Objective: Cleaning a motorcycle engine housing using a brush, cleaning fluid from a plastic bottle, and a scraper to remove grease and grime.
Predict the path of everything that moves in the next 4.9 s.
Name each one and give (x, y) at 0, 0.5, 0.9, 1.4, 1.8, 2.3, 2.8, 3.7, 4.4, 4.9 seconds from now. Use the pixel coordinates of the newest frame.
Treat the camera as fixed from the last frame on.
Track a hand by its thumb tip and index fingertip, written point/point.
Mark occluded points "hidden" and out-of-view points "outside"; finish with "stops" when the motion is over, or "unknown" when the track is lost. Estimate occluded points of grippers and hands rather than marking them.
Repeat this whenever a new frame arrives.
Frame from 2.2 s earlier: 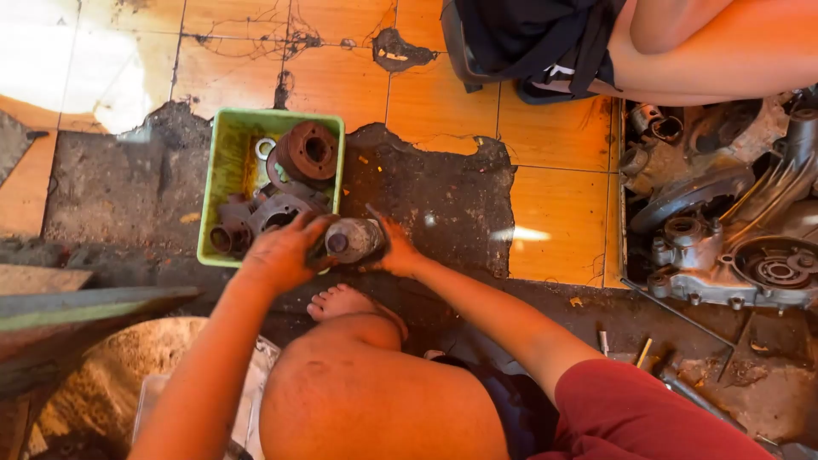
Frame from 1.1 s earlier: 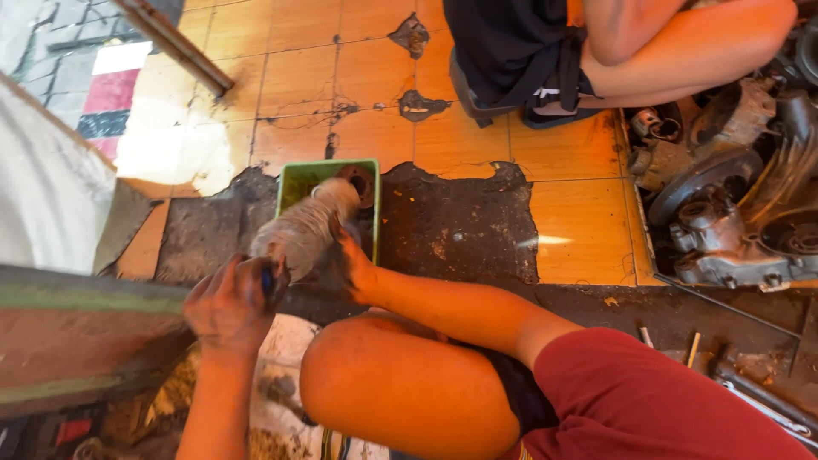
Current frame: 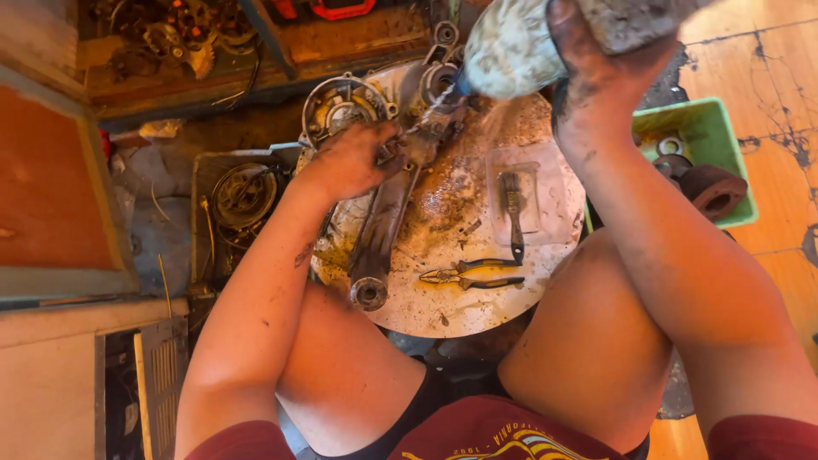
grimy plastic bottle with blue cap: (575, 32) (597, 19) (587, 13) (594, 14) (594, 10) (576, 17) (562, 34) (568, 36) hidden hidden
left hand: (408, 159)/(404, 131) (405, 156)/(409, 137) (419, 139)/(421, 143) (418, 132)/(422, 136) (415, 133)/(428, 136) (400, 149)/(412, 125) (398, 135)/(406, 113) (423, 142)/(424, 144) (367, 160)/(368, 150) (345, 157)/(351, 150)
right hand: (556, 14)/outside (564, 28)/outside (582, 15)/outside (620, 24)/outside (673, 26)/(622, 25) (539, 19)/outside (519, 62)/outside (524, 35)/outside unknown

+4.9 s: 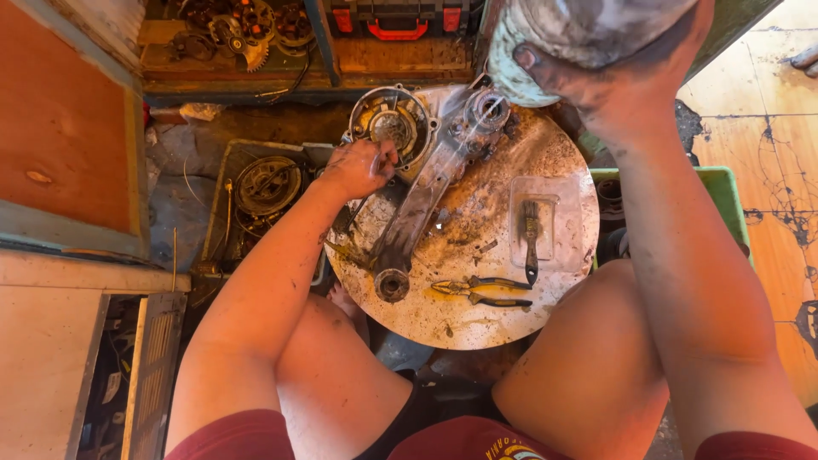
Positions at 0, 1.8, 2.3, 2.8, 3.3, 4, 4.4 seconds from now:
grimy plastic bottle with blue cap: hidden (439, 42) (432, 45) (506, 42) (575, 38) (594, 37) (682, 49)
left hand: (385, 166)/(391, 162) (368, 218)/(369, 220) (342, 211)/(365, 199) (380, 185)/(395, 172) (425, 182)/(428, 172) (428, 189)/(430, 178) (427, 190)/(426, 180)

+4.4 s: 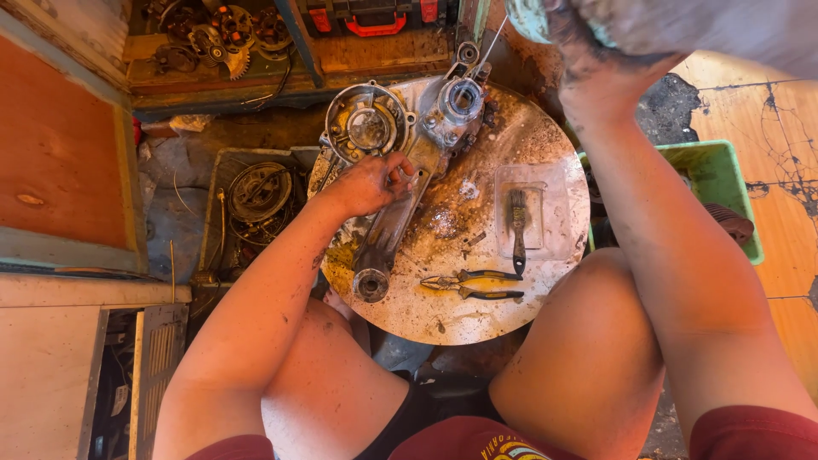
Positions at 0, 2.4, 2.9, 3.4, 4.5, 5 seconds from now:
grimy plastic bottle with blue cap: (652, 23) hidden hidden outside (639, 56) (680, 93)
left hand: (407, 188)/(406, 177) (387, 188)/(385, 183) (382, 189)/(379, 184) (389, 187)/(387, 176) unknown

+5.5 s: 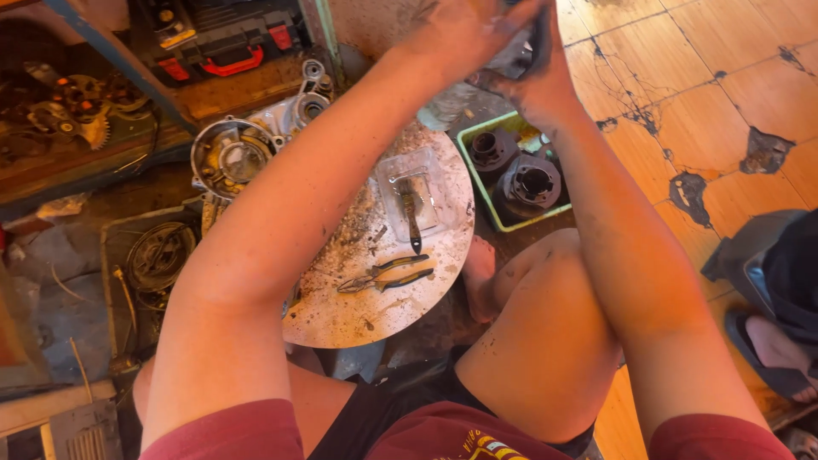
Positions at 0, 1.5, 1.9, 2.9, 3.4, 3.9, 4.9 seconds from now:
grimy plastic bottle with blue cap: (479, 79) (499, 200) (494, 186) (447, 177) stops
black-handled cleaning brush: (412, 216) (412, 216) (412, 216) (362, 143) (319, 198) (315, 175) (309, 218)
left hand: (535, 3)/outside (513, 199)/(514, 158) (480, 177)/(475, 148) (262, 244)/(255, 232) (260, 243)/(268, 230) (271, 233)/(271, 234) (256, 243)/(266, 241)
right hand: (468, 76)/outside (531, 195)/(534, 189) (496, 194)/(509, 169) (343, 159)/(344, 157) (300, 198)/(297, 195) (304, 177)/(299, 169) (292, 221)/(285, 215)

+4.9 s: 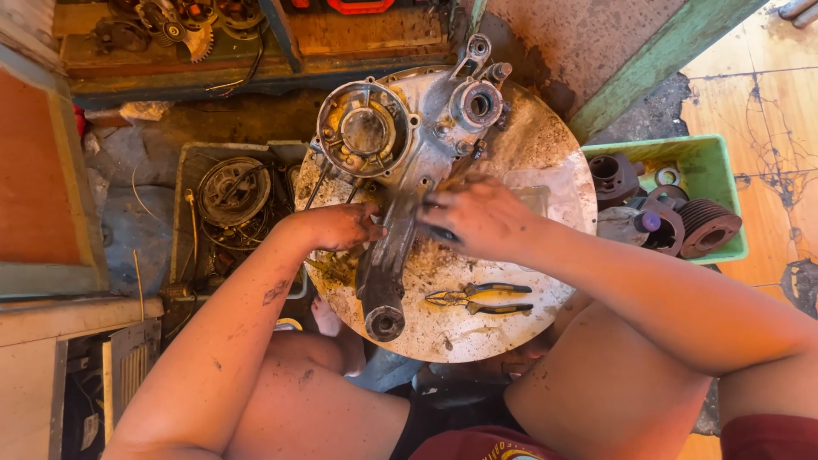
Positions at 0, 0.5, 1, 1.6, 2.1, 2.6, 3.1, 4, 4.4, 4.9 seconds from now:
black-handled cleaning brush: (432, 222) (443, 215) (432, 236) (427, 224) (425, 241) (521, 131) (527, 132) (541, 132) (573, 111) (580, 103)
left hand: (366, 231)/(371, 228) (372, 234)/(371, 235) (374, 233)/(365, 230) (379, 242)/(367, 235) (373, 243)/(372, 232) (377, 230)/(372, 224) (383, 231)/(374, 222) (383, 229)/(377, 217) (380, 231)/(377, 216) (391, 229)/(378, 204)
right hand: (432, 233)/(424, 223) (441, 221)/(433, 206) (439, 243)/(427, 226) (448, 234)/(435, 218) (444, 245)/(429, 232) (521, 138)/(514, 136) (522, 135)/(519, 136) (533, 141)/(532, 126) (558, 116)/(555, 107) (577, 90)/(571, 95)

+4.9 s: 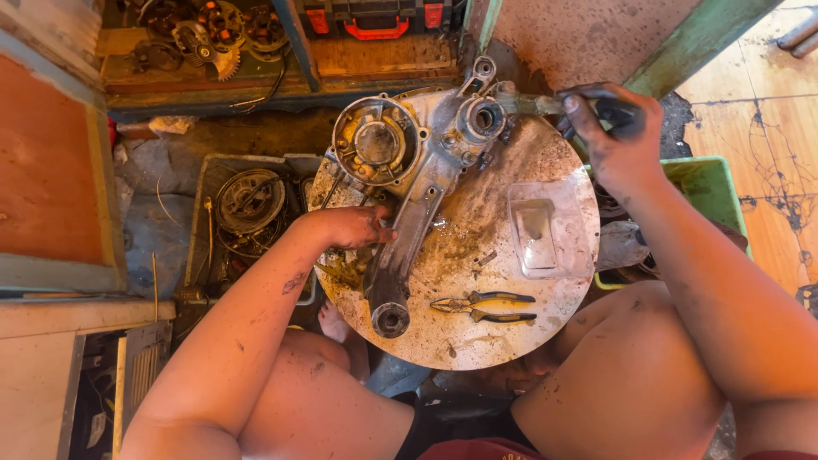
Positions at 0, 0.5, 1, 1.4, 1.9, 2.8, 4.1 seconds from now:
black-handled cleaning brush: (565, 106) (444, 195) (421, 250) (428, 264) (449, 218) (455, 207) (419, 211)
left hand: (398, 234)/(386, 212) (394, 232)/(388, 221) (367, 239)/(369, 229) (373, 233)/(376, 214) stops
right hand: (570, 103)/(566, 109) (444, 208)/(445, 199) (446, 265)/(429, 252) (445, 274)/(424, 255) (461, 235)/(447, 220) (463, 222)/(455, 210) (436, 235)/(415, 212)

